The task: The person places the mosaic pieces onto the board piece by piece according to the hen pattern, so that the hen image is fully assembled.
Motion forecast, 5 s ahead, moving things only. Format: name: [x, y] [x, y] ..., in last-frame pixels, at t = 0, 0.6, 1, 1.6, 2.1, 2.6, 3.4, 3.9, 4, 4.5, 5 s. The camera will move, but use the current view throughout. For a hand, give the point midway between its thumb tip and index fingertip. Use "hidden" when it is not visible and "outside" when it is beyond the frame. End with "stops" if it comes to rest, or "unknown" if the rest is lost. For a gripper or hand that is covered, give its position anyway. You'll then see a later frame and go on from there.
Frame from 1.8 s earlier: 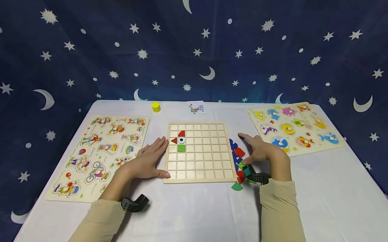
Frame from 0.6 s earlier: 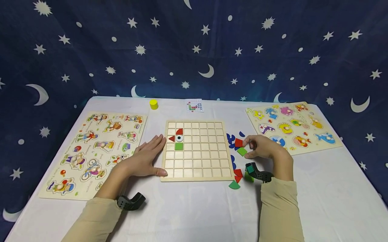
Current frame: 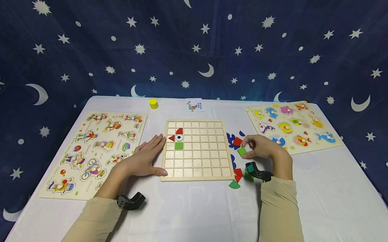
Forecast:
light green square tile: [242, 151] [243, 152] [244, 152] [216, 140] [185, 147] [178, 151] [178, 154] stops
right hand: [244, 153] [247, 153] [247, 152] [220, 140] [189, 147] [181, 150] [182, 153] [182, 154] [182, 154] [182, 154] [194, 142]

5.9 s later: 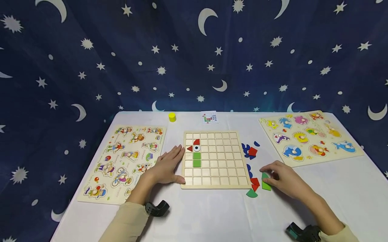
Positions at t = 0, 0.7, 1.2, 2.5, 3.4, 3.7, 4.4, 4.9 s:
dark green quarter-circle tile: [265, 177] [260, 173] [258, 171] [200, 170] stops
right hand: [263, 177] [260, 176] [258, 173] [202, 170] [199, 171] [198, 171] [198, 171] [237, 164]

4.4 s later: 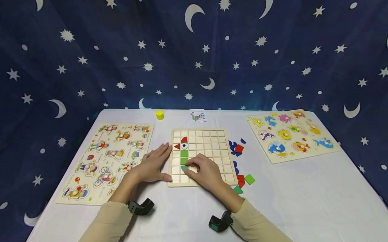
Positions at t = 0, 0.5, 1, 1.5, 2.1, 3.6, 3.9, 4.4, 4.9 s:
light green square tile: [250, 179] [250, 179] [250, 179] [250, 179] [253, 177] [248, 158] [237, 153] [224, 152] [218, 155]
right hand: [186, 169] [224, 161] [232, 170] [239, 160] [249, 163] [249, 160] [240, 153] [226, 153] [218, 155]

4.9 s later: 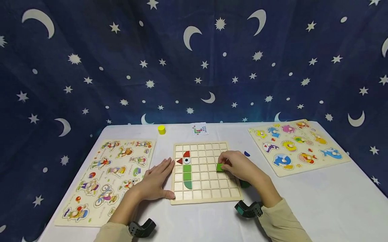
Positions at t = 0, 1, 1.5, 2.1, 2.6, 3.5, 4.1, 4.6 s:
light green square tile: [220, 167] [209, 172] [202, 178] [198, 181] stops
right hand: [221, 167] [210, 173] [203, 177] [199, 180] [196, 182] [196, 185] [197, 182] [235, 168]

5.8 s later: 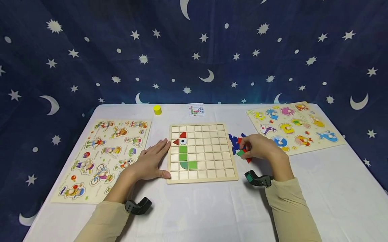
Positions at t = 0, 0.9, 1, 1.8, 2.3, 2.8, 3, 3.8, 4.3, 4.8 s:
dark green quarter-circle tile: [240, 153] [239, 145] [235, 143] [202, 163] stops
red triangle tile: [249, 160] [249, 160] [249, 160] [249, 160] [249, 160] [249, 160] [249, 160] [249, 160] [249, 160] [237, 155]
right hand: [243, 155] [240, 149] [236, 146] [204, 162] [202, 165] [202, 166] [202, 166] [229, 151] [236, 147] [240, 158]

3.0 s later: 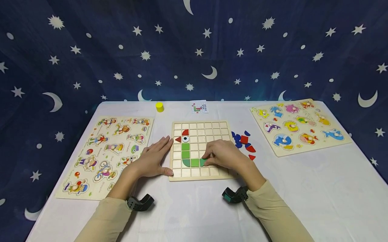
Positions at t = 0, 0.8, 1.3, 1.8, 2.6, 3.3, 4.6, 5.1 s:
red triangle tile: [252, 157] [252, 157] [252, 157] [241, 154] [241, 154] [209, 155] [194, 173] [194, 173]
right hand: [204, 164] [232, 149] [239, 145] [243, 157] [244, 157] [210, 158] [197, 172] [196, 174]

